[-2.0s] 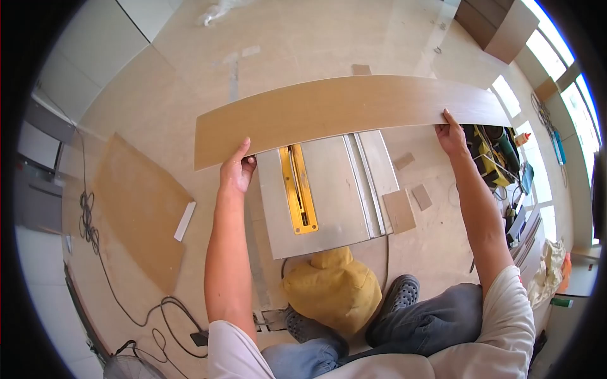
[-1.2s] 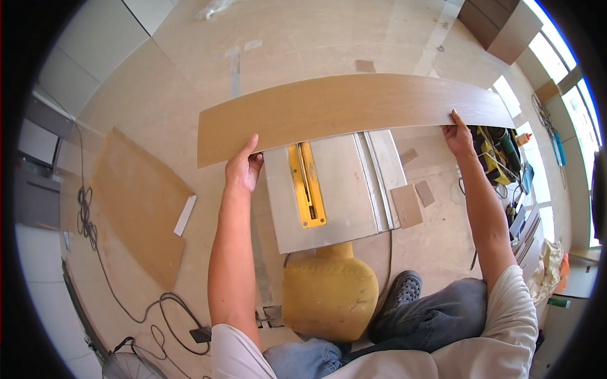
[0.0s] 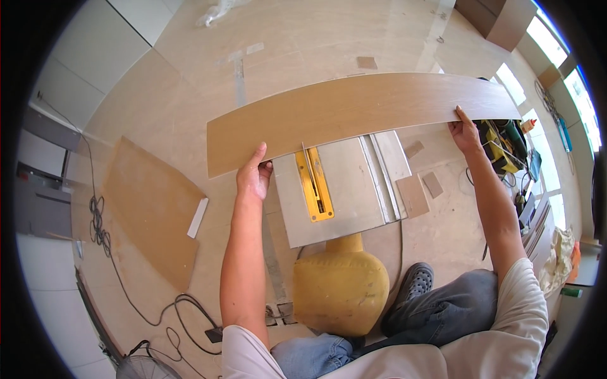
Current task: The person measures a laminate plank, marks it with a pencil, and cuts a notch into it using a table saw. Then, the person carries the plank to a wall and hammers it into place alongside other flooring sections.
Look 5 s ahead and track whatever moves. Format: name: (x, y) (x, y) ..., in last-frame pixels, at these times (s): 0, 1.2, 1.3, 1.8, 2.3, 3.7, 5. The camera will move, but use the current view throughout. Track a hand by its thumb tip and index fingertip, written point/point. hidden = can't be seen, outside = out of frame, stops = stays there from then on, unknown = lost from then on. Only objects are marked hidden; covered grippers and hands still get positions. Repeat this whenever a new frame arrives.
long wood-look laminate plank: (358, 105) (360, 111) (360, 112) (351, 92) (337, 98) (340, 109) (334, 104)
left hand: (262, 144)/(259, 142) (264, 151)/(260, 148) (264, 151)/(260, 148) (251, 130)/(248, 130) (245, 136)/(246, 134) (243, 149)/(248, 144) (230, 148)/(234, 144)
right hand: (458, 108)/(458, 106) (462, 115)/(461, 113) (461, 114)/(461, 114) (446, 96)/(446, 95) (435, 102)/(435, 102) (440, 115)/(438, 117) (442, 100)/(441, 99)

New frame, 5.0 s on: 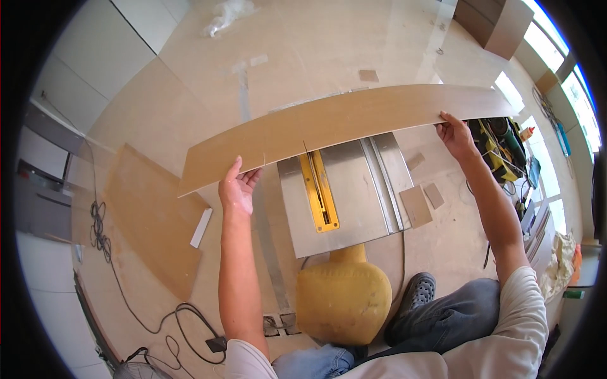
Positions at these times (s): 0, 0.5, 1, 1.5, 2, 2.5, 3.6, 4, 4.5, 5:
long wood-look laminate plank: (340, 117) (315, 142) (304, 161) (294, 163) (292, 159) (292, 157) (292, 163) stops
red pencil: hidden (417, 101) (389, 79) (351, 250) (335, 253) (339, 246) (348, 246) (354, 245) stops
left hand: (238, 159)/(241, 155) (144, 269)/(157, 245) (192, 309)/(205, 292) (264, 306)/(255, 281) (255, 304)/(254, 285) (239, 294)/(232, 270) (269, 258)/(249, 233) (273, 259)/(252, 234) stops
right hand: (444, 112)/(443, 111) (417, 97)/(417, 98) (380, 82)/(386, 90) (338, 271)/(350, 258) (315, 270)/(333, 269) (324, 263)/(335, 245) (334, 265)/(343, 234) (340, 264)/(346, 234) stops

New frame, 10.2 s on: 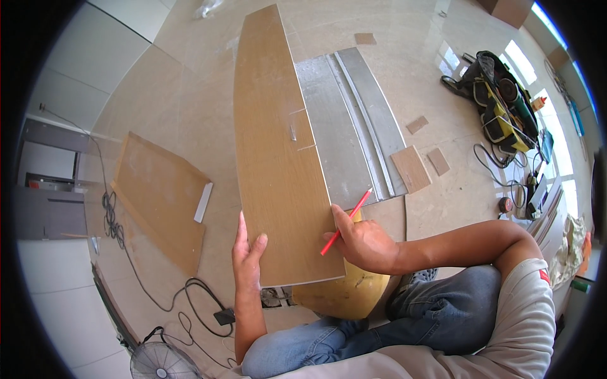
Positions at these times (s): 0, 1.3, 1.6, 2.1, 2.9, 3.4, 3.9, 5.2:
long wood-look laminate plank: (273, 138) (272, 141) (271, 139) (271, 138) (270, 139) (272, 138) (271, 139) (262, 146)
red pencil: (346, 222) (348, 223) (347, 219) (347, 216) (349, 215) (349, 215) (347, 215) (366, 106)
left hand: (265, 236)/(245, 212) (268, 237)/(247, 214) (265, 233)/(247, 210) (265, 230)/(247, 207) (266, 230)/(247, 207) (266, 230)/(247, 207) (266, 230)/(246, 207) (242, 246)/(226, 216)
right hand: (335, 242)/(337, 205) (348, 241)/(341, 206) (338, 236)/(339, 204) (341, 235)/(338, 200) (340, 233)/(338, 198) (343, 232)/(341, 198) (338, 233)/(340, 201) (359, 123)/(364, 115)

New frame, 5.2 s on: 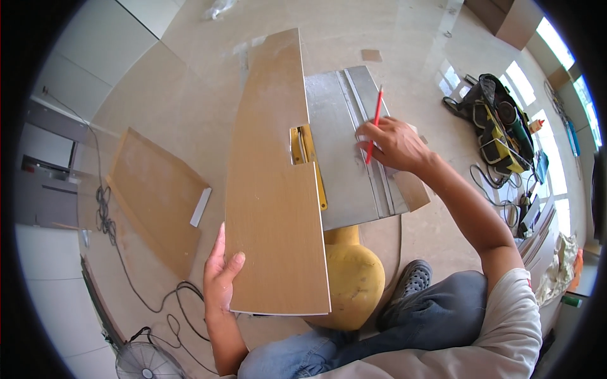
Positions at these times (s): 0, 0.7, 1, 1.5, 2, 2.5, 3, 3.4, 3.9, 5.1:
long wood-look laminate plank: (270, 156) (273, 169) (274, 179) (294, 184) (322, 149) (338, 136) (327, 142) (327, 140) (330, 139) (333, 141)
red pencil: (374, 125) (356, 41) (332, 89) (353, 91) (401, 148) (448, 183) (417, 206) (409, 209) (403, 212) (398, 217)
left hand: (244, 254)/(228, 223) (235, 287)/(217, 247) (237, 303)/(219, 260) (249, 319)/(231, 271) (305, 264)/(284, 223) (355, 225)/(321, 190) (339, 239)/(308, 203) (333, 240)/(304, 206) (331, 239)/(303, 207) (329, 242)/(303, 210)
right hand: (366, 141)/(371, 134) (356, 45)/(360, 51) (310, 78)/(313, 85) (325, 84)/(332, 91) (391, 161)/(394, 166) (430, 192)/(429, 189) (406, 214)/(410, 180) (399, 217)/(403, 183) (395, 219)/(402, 186) (394, 223)/(402, 188)

